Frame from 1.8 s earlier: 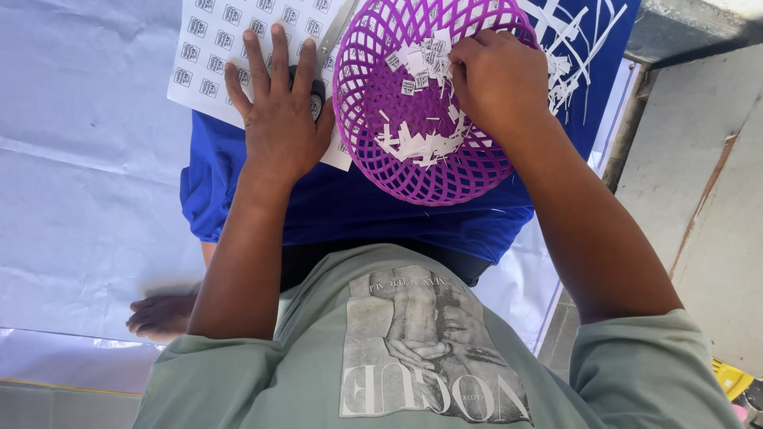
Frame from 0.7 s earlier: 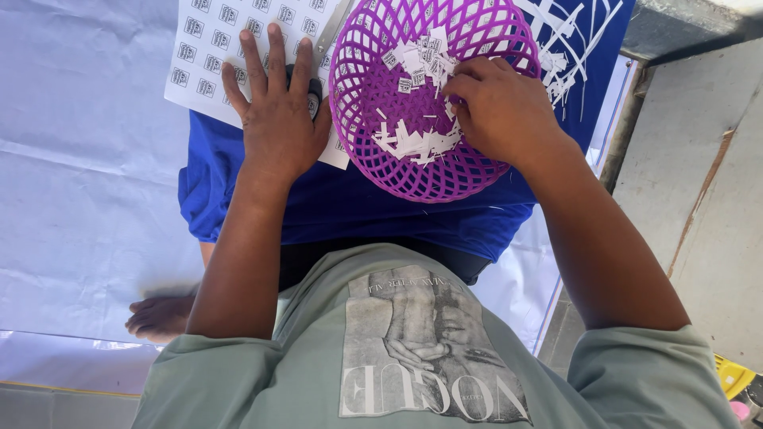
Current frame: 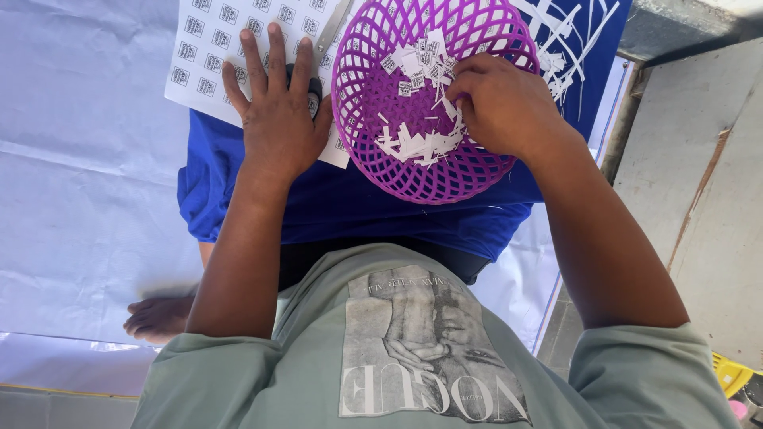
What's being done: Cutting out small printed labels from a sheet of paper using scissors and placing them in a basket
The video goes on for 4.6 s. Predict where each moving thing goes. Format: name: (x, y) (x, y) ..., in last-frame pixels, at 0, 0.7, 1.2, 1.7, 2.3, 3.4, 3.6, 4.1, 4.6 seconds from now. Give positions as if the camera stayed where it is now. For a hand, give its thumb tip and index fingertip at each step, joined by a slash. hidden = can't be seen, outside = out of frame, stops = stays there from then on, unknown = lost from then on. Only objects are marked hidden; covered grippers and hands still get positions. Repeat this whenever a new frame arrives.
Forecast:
right hand: (462, 97)/(447, 97) (459, 98)/(447, 57) (459, 103)/(435, 83) (460, 102)/(439, 73) (460, 103)/(439, 74) (459, 103)/(439, 97) (460, 104)/(433, 85) (457, 105)/(434, 76) (455, 102)/(447, 71)

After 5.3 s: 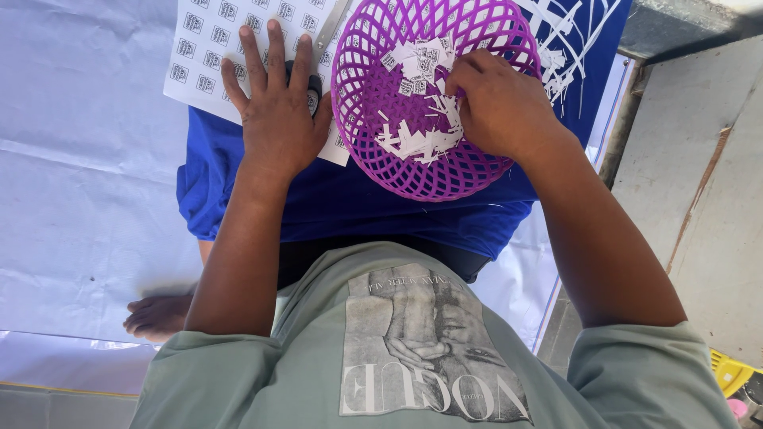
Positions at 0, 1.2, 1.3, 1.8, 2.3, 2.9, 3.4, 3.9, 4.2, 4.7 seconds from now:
right hand: (462, 97)/(450, 88) (440, 101)/(422, 65) (434, 104)/(420, 67) (420, 111)/(412, 72) (421, 114)/(412, 62) (428, 108)/(413, 74) (429, 109)/(416, 68) (435, 125)/(425, 118) (438, 118)/(431, 100) (439, 134)/(423, 111)

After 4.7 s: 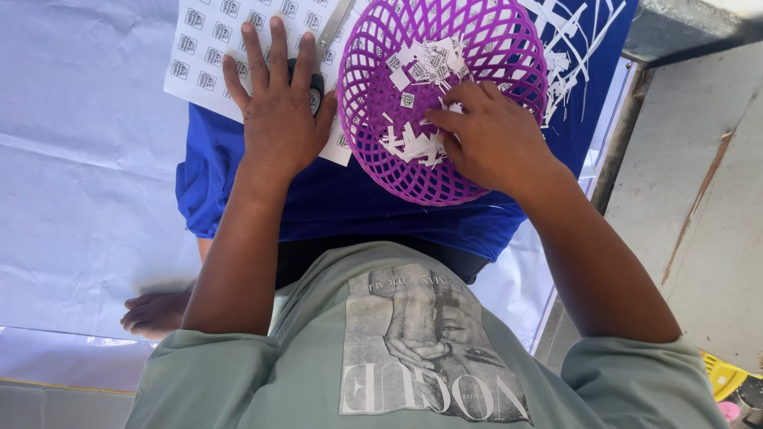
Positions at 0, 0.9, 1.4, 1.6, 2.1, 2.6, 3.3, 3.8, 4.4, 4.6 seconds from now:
left hand: (341, 87)/(310, 34) (341, 88)/(309, 32) (339, 89)/(308, 31) (340, 88)/(309, 33) (340, 88)/(309, 31) (340, 88)/(310, 32) (337, 83)/(301, 29) (334, 80)/(321, 51) (340, 98)/(339, 83) (358, 112)/(331, 86)
right hand: (443, 136)/(428, 112) (446, 131)/(430, 89) (443, 131)/(438, 92) (441, 129)/(439, 80) (446, 126)/(440, 78) (446, 122)/(446, 107) (468, 152)/(430, 130) (488, 129)/(464, 86) (497, 102)/(480, 63) (492, 103)/(478, 82)

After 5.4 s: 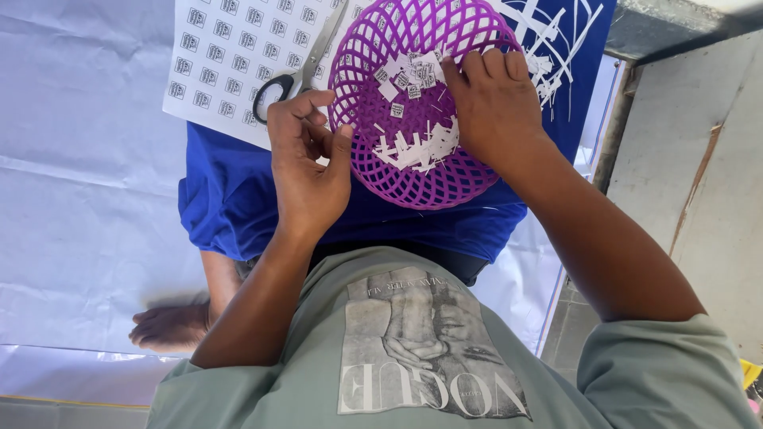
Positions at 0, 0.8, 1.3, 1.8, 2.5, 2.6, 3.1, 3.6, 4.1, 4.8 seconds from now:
pile of small cut printed labels: (411, 74) (413, 75) (420, 78) (420, 78) (420, 78) (420, 78) (420, 78) (419, 78) (428, 76) (436, 76)
left hand: (345, 125)/(328, 99) (346, 128)/(342, 103) (347, 127)/(347, 105) (343, 129)/(350, 109) (345, 130)/(357, 108) (345, 129)/(355, 109) (343, 128)/(355, 109) (352, 125)/(367, 116) (375, 119)/(377, 114) (371, 117)/(378, 118)
right hand: (467, 110)/(449, 58) (476, 108)/(441, 59) (481, 105)/(473, 61) (472, 124)/(460, 100) (462, 156)/(467, 147) (455, 156)/(461, 157) (459, 151)/(434, 130) (439, 131)/(420, 82) (445, 137)/(424, 93) (444, 142)/(436, 112)

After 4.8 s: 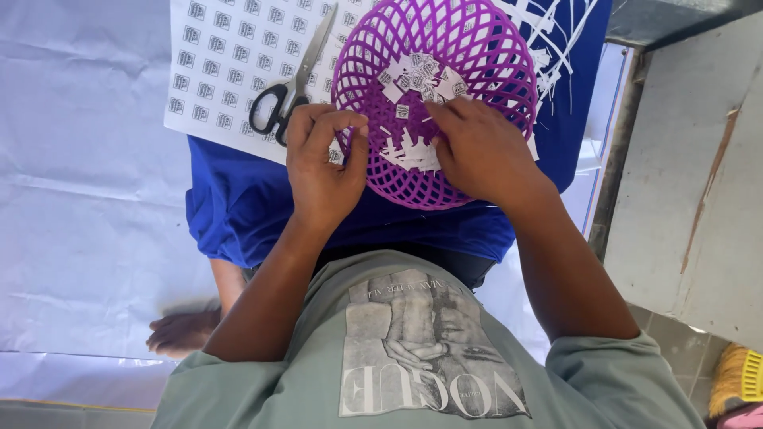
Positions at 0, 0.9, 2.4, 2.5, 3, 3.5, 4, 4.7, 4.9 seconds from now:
bunch of thin white paper trimmings: (415, 155) (415, 155) (407, 158) (410, 163) (443, 149) (423, 164) (432, 175) (458, 178) (489, 161)
left hand: (357, 122)/(363, 123) (357, 123)/(360, 118) (346, 115)/(366, 118) (343, 113)/(365, 118) (341, 114)/(357, 92) (342, 116)/(358, 92) (339, 113)/(362, 100) (345, 111)/(364, 108) (349, 113)/(365, 112)
right hand: (437, 142)/(428, 112) (443, 76)/(444, 78) (397, 163)/(389, 149) (386, 171)/(373, 154) (459, 148)/(449, 130) (432, 154)/(421, 148) (408, 194)/(410, 173) (438, 157)/(462, 197) (466, 134)/(480, 179)

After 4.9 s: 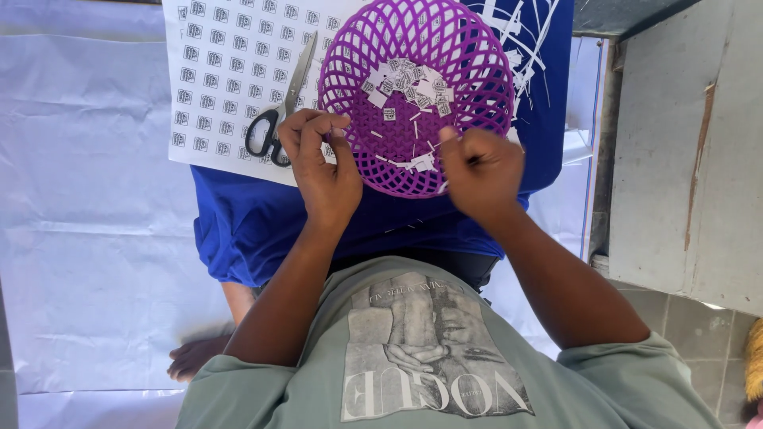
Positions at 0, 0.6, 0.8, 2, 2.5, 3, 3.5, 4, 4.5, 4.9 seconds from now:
bunch of thin white paper trimmings: (470, 157) (547, 43) (562, 53) (516, 61) (517, 63) (516, 64) (515, 53) stops
left hand: (332, 126)/(346, 124) (336, 132)/(349, 121) (339, 125)/(351, 117) (326, 139)/(339, 130) (324, 141)/(340, 130) (325, 141)/(341, 130) (329, 143)/(346, 133) (340, 140)/(357, 132) (340, 135)/(360, 138) (339, 140)/(361, 142)
right hand: (444, 135)/(462, 174) (555, 19)/(529, 30) (564, 35)/(552, 31) (504, 53)/(508, 43) (535, 42)/(534, 43) (537, 52)/(533, 42) (549, 43)/(547, 42) (423, 116)/(415, 94) (429, 146)/(412, 139) (426, 169)/(410, 154)

